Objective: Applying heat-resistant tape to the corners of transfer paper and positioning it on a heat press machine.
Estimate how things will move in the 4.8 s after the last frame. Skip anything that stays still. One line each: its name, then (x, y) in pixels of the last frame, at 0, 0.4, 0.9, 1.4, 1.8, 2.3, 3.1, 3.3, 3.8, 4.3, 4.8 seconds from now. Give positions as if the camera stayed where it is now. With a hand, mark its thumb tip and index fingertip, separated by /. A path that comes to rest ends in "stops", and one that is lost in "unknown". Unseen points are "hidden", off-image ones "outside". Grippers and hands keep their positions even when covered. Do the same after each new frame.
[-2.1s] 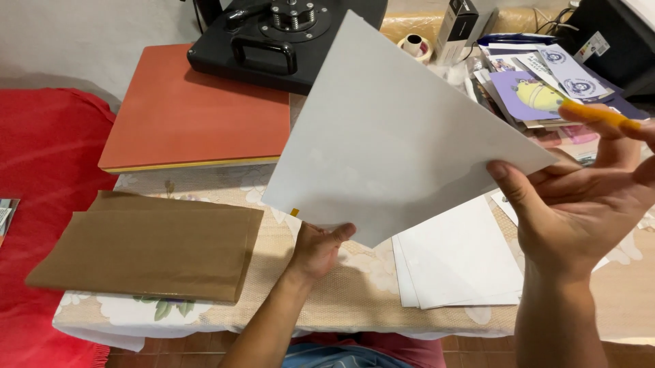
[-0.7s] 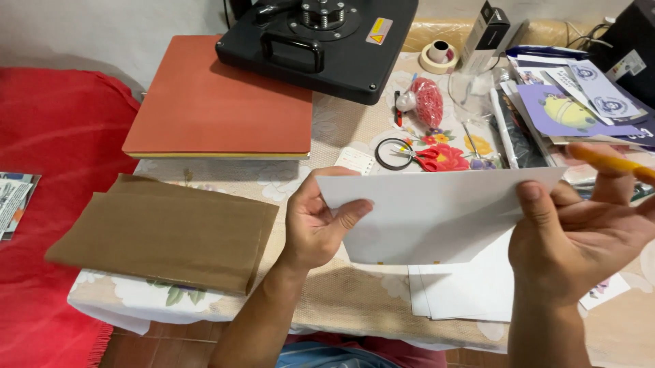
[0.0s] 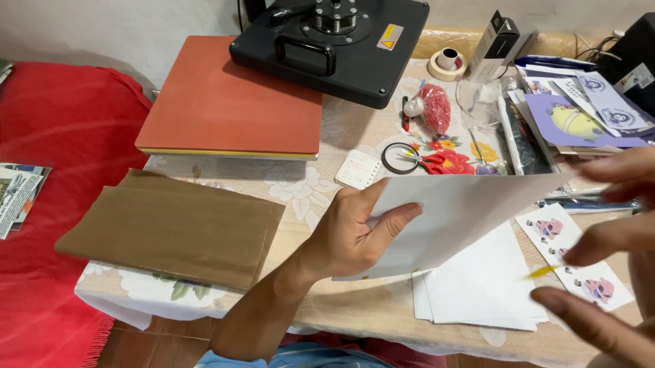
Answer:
white transfer paper sheet: (445, 217) (459, 239) (450, 244) (454, 240) (460, 244) (489, 211) (464, 201) (453, 188) (457, 202) (458, 206) (449, 221)
yellow heat tape strip: (545, 271) (453, 230) (450, 201) (458, 188) (461, 190) (468, 214) (488, 256) (494, 267) (502, 282) (491, 281) (464, 312)
left hand: (414, 214)/(415, 204) (433, 227)/(439, 210) (436, 229)/(445, 209) (440, 234)/(447, 214) (444, 232)/(451, 214) (444, 231)/(475, 207) (469, 234)/(478, 215) (474, 246)/(486, 221) (482, 258)/(492, 233) (477, 268)/(493, 240) (447, 277)/(464, 261)
right hand: (523, 301)/(553, 258) (463, 250)/(461, 218) (449, 218)/(473, 184) (441, 198)/(501, 137) (462, 201)/(469, 199) (484, 219)/(498, 214) (512, 269)/(493, 255) (523, 284)/(509, 271) (514, 292)/(521, 294) (525, 287)/(517, 312) (548, 225)/(558, 212)

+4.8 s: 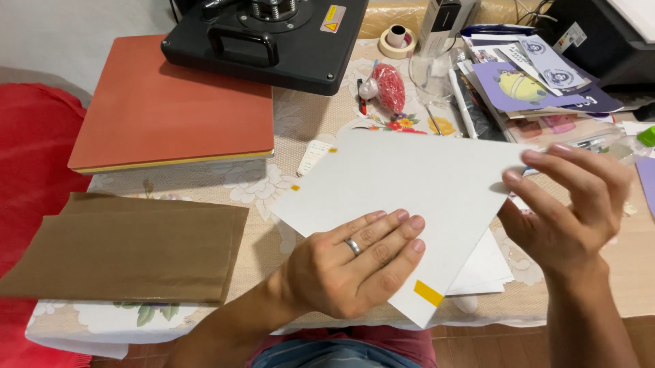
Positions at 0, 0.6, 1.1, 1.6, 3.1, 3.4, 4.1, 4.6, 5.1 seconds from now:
white transfer paper sheet: (404, 204) (411, 217) (383, 186) (387, 148) (418, 193) (438, 210) (451, 212) (430, 217) (407, 211)
yellow heat tape strip: (428, 293) (336, 150) (300, 99) (315, 42) (360, 155) (375, 187) (373, 204) (424, 286) (434, 301)
left hand: (403, 264)/(419, 244) (349, 188)/(357, 161) (318, 131)/(321, 107) (323, 142)/(326, 108) (356, 189)/(332, 203) (366, 214)/(364, 205) (362, 221)/(371, 200) (399, 267)/(415, 251) (413, 282)/(416, 263)
right hand: (499, 194)/(506, 181) (501, 154)/(532, 124) (448, 180)/(452, 162) (445, 168)/(453, 144) (485, 210)/(498, 178) (529, 189)/(536, 173) (527, 202)/(552, 188) (454, 270)/(443, 286) (478, 305)/(445, 289)

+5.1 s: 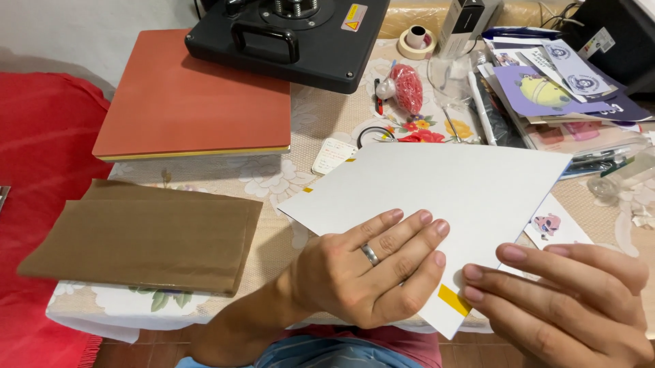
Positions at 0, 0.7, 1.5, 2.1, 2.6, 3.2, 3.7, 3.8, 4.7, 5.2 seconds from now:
white transfer paper sheet: (430, 210) (422, 215) (407, 234) (419, 236) (378, 199) (396, 230) (399, 220) (396, 218) (404, 219) (387, 202)
yellow heat tape strip: (454, 301) (445, 298) (402, 338) (349, 268) hidden hidden hidden hidden hidden (486, 161)
left hand: (434, 280)/(437, 261) (425, 274)/(431, 264) (392, 310)/(391, 306) (349, 247)/(342, 224) (377, 330)/(355, 219) (354, 200)/(345, 224) (361, 184)/(337, 214) (359, 182)/(334, 212) (372, 188)/(384, 186) (319, 171)/(315, 188)
right hand: (499, 307)/(465, 290) (478, 240)/(462, 246) (495, 202)/(482, 216) (509, 210)/(514, 210) (354, 295)/(381, 261) (414, 189)/(427, 172) (412, 164)/(419, 166) (409, 162)/(414, 163) (401, 166)/(402, 149) (537, 120)/(556, 92)

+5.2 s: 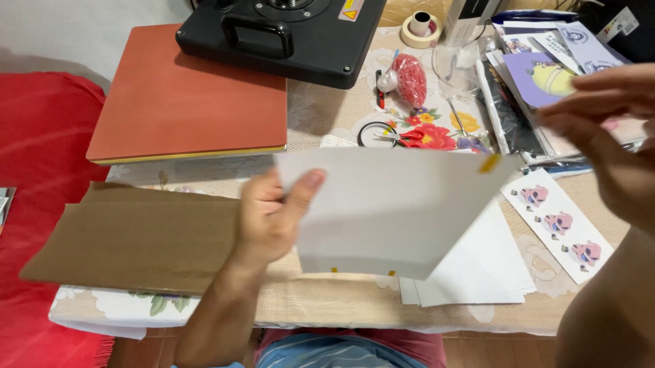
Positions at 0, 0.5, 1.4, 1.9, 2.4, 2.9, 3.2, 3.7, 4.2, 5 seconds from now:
white transfer paper sheet: (384, 206) (155, 125) (228, 163) (312, 171) (382, 201) (386, 213) (387, 213) (390, 215) (390, 218) (401, 216)
yellow heat tape strip: (490, 164) (409, 128) (275, 69) (377, 90) (475, 152) hidden hidden hidden hidden hidden
yellow heat tape strip: (389, 134) (389, 134) (389, 132) (459, 67) (349, 196) (348, 189) (358, 200) (348, 191) (348, 181) hidden
left hand: (312, 175)/(308, 193) (30, 164)/(17, 150) (129, 182)/(135, 195) (242, 159)/(249, 178) (333, 177)/(321, 202) (351, 186)/(331, 213) (355, 185)/(327, 214) (361, 188)/(332, 215) (363, 190)/(344, 212) (357, 209)/(378, 184)
right hand: (547, 117)/(569, 86) (440, 166)/(439, 160) (401, 124)/(397, 120) (474, 74)/(487, 65) (410, 183)/(418, 162) (407, 181)/(409, 162) (410, 188)/(405, 168) (400, 176)/(404, 155) (387, 173)/(397, 136) (398, 179)/(400, 174)

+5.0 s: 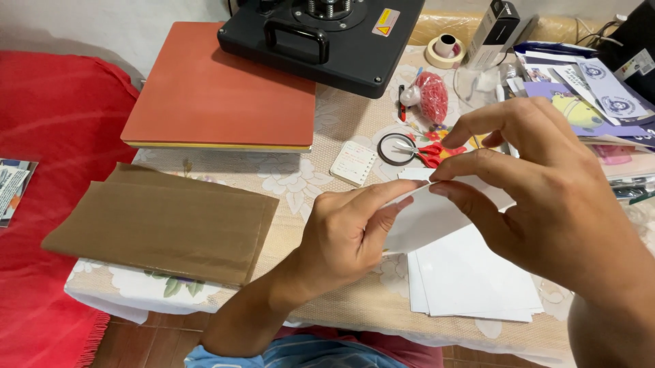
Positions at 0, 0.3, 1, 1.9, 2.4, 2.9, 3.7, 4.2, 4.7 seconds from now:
white transfer paper sheet: (435, 215) (422, 212) (436, 231) (428, 235) (297, 161) (240, 161) (229, 98) (220, 68) (232, 62)
yellow heat tape strip: hidden hidden (510, 135) (497, 191) (334, 78) (262, 97) hidden hidden hidden
yellow heat tape strip: hidden hidden hidden (379, 127) (233, 72) (210, 102) (206, 46) (203, 21) (214, 22)
left hand: (389, 206)/(414, 184) (386, 214)/(417, 188) (330, 301)/(348, 179) (355, 217)/(355, 206) (241, 165)/(232, 163) (184, 156)/(175, 152) (174, 145)/(166, 141) (176, 119)/(165, 114) (160, 120)/(158, 122)
right hand: (437, 179)/(440, 174) (445, 190)/(439, 186) (485, 230)/(465, 239) (497, 201)/(514, 151) (353, 191)/(351, 177) (293, 185)/(299, 171) (342, 208)/(335, 184) unknown

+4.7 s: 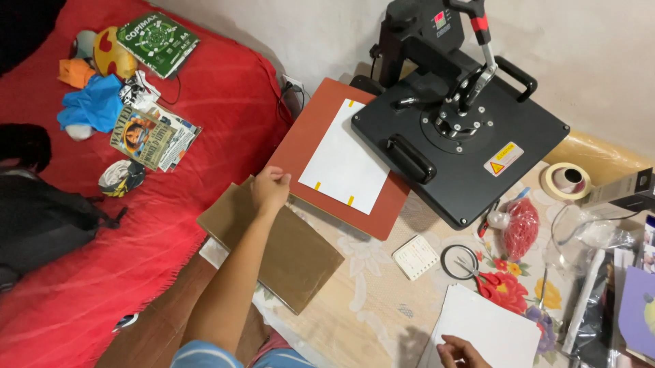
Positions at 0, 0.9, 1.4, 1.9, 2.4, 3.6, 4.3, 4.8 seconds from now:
brown Teflon sheet: (273, 246) (273, 246) (273, 246) (258, 248) (320, 231) (370, 204) (367, 191) (369, 188)
right hand: (438, 346)/(441, 339) (459, 5)/(461, 22) (459, 12)/(474, 26) (361, 209)/(360, 203) (360, 255)/(354, 260) (420, 226)/(414, 233) (399, 228)/(409, 229) (407, 220)/(408, 221)

